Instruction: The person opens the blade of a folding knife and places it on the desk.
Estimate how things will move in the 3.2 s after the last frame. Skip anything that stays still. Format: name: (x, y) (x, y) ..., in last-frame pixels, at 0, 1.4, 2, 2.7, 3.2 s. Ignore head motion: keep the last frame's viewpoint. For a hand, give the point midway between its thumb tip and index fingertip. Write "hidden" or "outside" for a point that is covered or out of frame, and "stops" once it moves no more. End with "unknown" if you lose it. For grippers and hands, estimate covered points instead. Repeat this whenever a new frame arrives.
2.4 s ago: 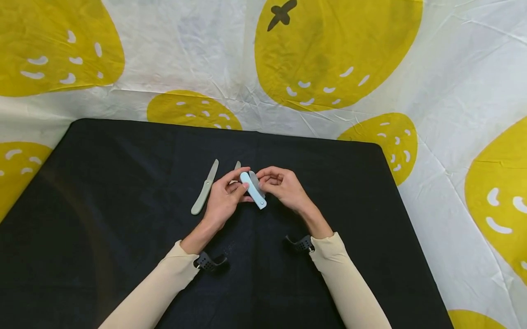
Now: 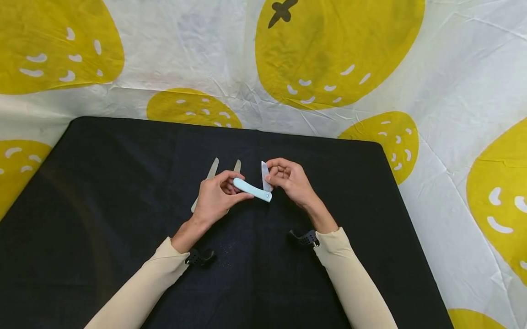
light blue folding knife: (256, 192) (254, 180) (255, 179) (256, 176) (262, 178)
right hand: (270, 173) (282, 163) (285, 167) (282, 161) (282, 150)

